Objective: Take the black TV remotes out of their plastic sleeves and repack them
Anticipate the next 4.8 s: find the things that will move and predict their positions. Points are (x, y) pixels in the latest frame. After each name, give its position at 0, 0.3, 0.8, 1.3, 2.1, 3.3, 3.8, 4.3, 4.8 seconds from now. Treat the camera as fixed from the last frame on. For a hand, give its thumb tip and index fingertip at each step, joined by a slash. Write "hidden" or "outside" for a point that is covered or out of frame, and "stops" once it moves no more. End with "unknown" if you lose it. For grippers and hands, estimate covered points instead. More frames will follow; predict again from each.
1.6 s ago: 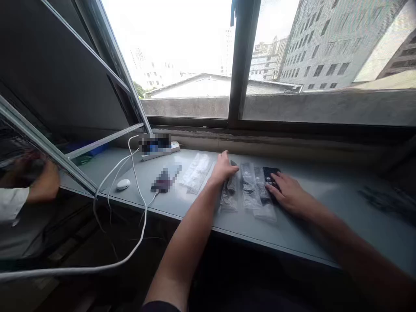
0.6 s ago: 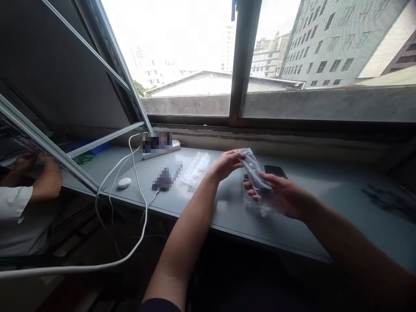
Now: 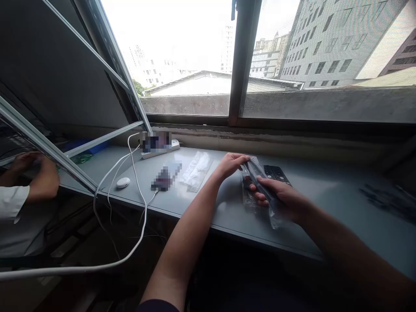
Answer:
clear plastic sleeve: (263, 189) (263, 188) (263, 186) (263, 188) (261, 182) (257, 176) (254, 172) stops
left hand: (251, 157)/(253, 163) (248, 155)/(248, 154) (249, 150)/(244, 165) (251, 154)/(245, 168) (250, 152)/(248, 163) (253, 153)/(242, 165) (249, 151)/(241, 163) (255, 154)/(247, 166) (258, 156)/(246, 169)

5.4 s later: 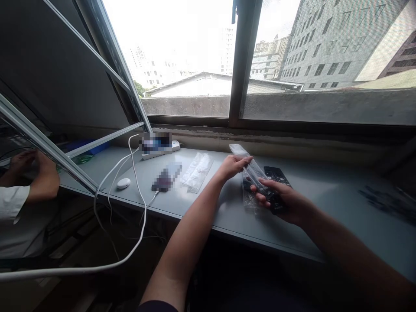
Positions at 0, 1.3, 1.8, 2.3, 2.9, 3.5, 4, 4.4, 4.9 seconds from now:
black TV remote: (266, 186) (266, 187) (267, 187) (270, 193) (279, 188) (274, 191) (270, 194) (272, 191) (275, 190)
clear plastic sleeve: (252, 169) (249, 167) (249, 166) (248, 165) (231, 152) (241, 158) (232, 159) (236, 156) (239, 154)
left hand: (256, 157)/(245, 169) (258, 158)/(244, 170) (257, 158)/(245, 170) (259, 161)/(251, 172) (232, 144)/(236, 147) (243, 148)/(247, 152) (213, 143)/(217, 142) (226, 145)/(227, 147) (233, 157)/(234, 149)
right hand: (257, 180)/(255, 184) (257, 180)/(254, 180) (258, 179)/(254, 181) (257, 179)/(254, 184) (266, 173)/(260, 172) (263, 174)/(251, 175) (257, 179)/(247, 180) (261, 176)/(250, 176) (264, 175)/(254, 174)

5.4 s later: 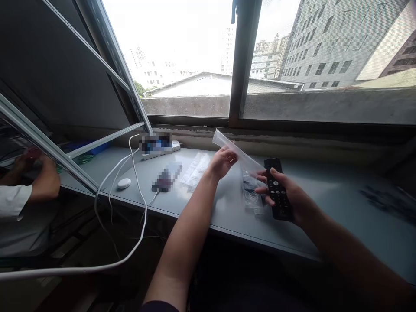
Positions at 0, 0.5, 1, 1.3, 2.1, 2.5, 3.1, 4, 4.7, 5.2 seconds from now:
black TV remote: (278, 189) (280, 191) (285, 187) (285, 188) (281, 188) (265, 186) (265, 185) (279, 197) (272, 178) (270, 178)
clear plastic sleeve: (239, 153) (235, 156) (239, 157) (238, 156) (245, 155) (238, 158) (216, 163) (202, 175) stops
left hand: (235, 154)/(234, 143) (234, 148)/(234, 135) (240, 153)/(238, 140) (241, 153)/(241, 140) (226, 142)/(239, 149) (241, 146)/(250, 154) (223, 163)/(216, 156) (284, 170)/(289, 166) (258, 166)/(258, 164) (266, 179)/(265, 175)
right hand: (268, 170)/(260, 174) (268, 174)/(267, 174) (280, 166)/(273, 168) (281, 166)/(270, 163) (269, 173)/(263, 168) (251, 190)/(247, 183) (253, 189)/(249, 181) (266, 175)/(258, 187) (271, 171)/(260, 172) (273, 170)/(264, 170)

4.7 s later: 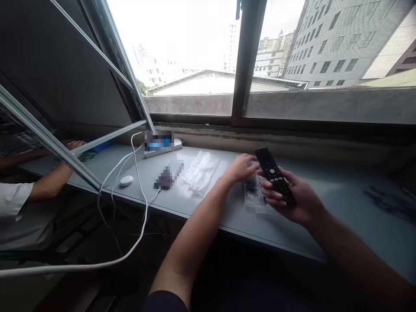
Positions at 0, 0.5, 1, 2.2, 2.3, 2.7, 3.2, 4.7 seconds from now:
black TV remote: (275, 177) (273, 176) (275, 177) (273, 178) (274, 180) (270, 177) (273, 177) (260, 180)
black remote in plastic sleeve: (260, 191) (259, 192) (257, 192) (248, 186) (244, 186) (240, 186) (237, 186) (236, 185)
black remote in plastic sleeve: (251, 189) (248, 192) (244, 193) (234, 191) (232, 191) (226, 185) (225, 190) hidden
left hand: (260, 164)/(260, 163) (268, 178)/(267, 174) (266, 181)/(268, 176) (249, 169)/(246, 165) (246, 169)/(244, 165) (240, 167)/(237, 161) stops
right hand: (274, 170)/(262, 171) (276, 169)/(266, 168) (275, 169)/(266, 170) (273, 170)/(261, 169) (271, 171)/(261, 170) (272, 171)/(264, 172) (272, 171)/(262, 169) (261, 180)/(259, 172)

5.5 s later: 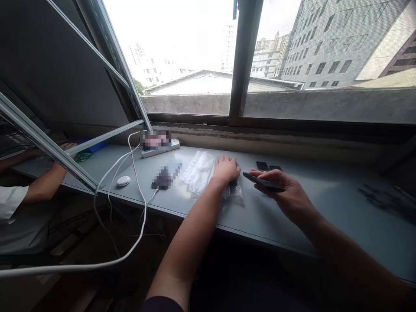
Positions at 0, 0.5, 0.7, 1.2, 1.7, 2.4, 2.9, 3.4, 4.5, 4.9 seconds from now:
black TV remote: (263, 182) (266, 182) (265, 182) (260, 183) (264, 180) (261, 181) (262, 181) (258, 178) (253, 184) (252, 185)
left hand: (237, 166)/(235, 162) (237, 166)/(235, 162) (237, 167)/(235, 162) (237, 167)/(235, 162) (237, 167)/(235, 162) (238, 162)/(239, 160) (242, 161)/(250, 150) (241, 165)/(250, 161) (239, 166)/(240, 162) (238, 166)/(240, 162)
right hand: (255, 184)/(259, 179) (265, 171)/(259, 172) (267, 169)/(259, 174) (259, 182)/(257, 173) (258, 184)/(260, 177) (258, 175)/(254, 170) (261, 177)/(256, 167) (251, 191)/(252, 168) (250, 193)/(246, 188) (247, 197)/(242, 189)

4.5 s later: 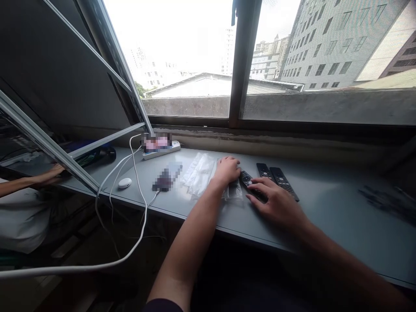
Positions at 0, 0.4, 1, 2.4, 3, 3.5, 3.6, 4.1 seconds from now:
black TV remote: (252, 185) (251, 187) (251, 184) (258, 179) stops
black remote in plastic sleeve: (234, 185) (234, 185) (234, 185) (234, 185) (234, 184) (241, 172) (243, 169) (244, 167)
left hand: (238, 168)/(240, 164) (237, 168)/(240, 164) (237, 166)/(239, 163) (238, 167)/(239, 166) (239, 166)/(240, 167) (240, 157)/(240, 158) (239, 154)/(239, 154) (249, 162)/(241, 152)
right hand: (249, 195)/(245, 190) (246, 198)/(241, 191) (244, 202)/(240, 190) (255, 195)/(245, 184) (244, 208)/(231, 204) (259, 186)/(245, 176) (262, 184)/(249, 174) (264, 184)/(252, 172)

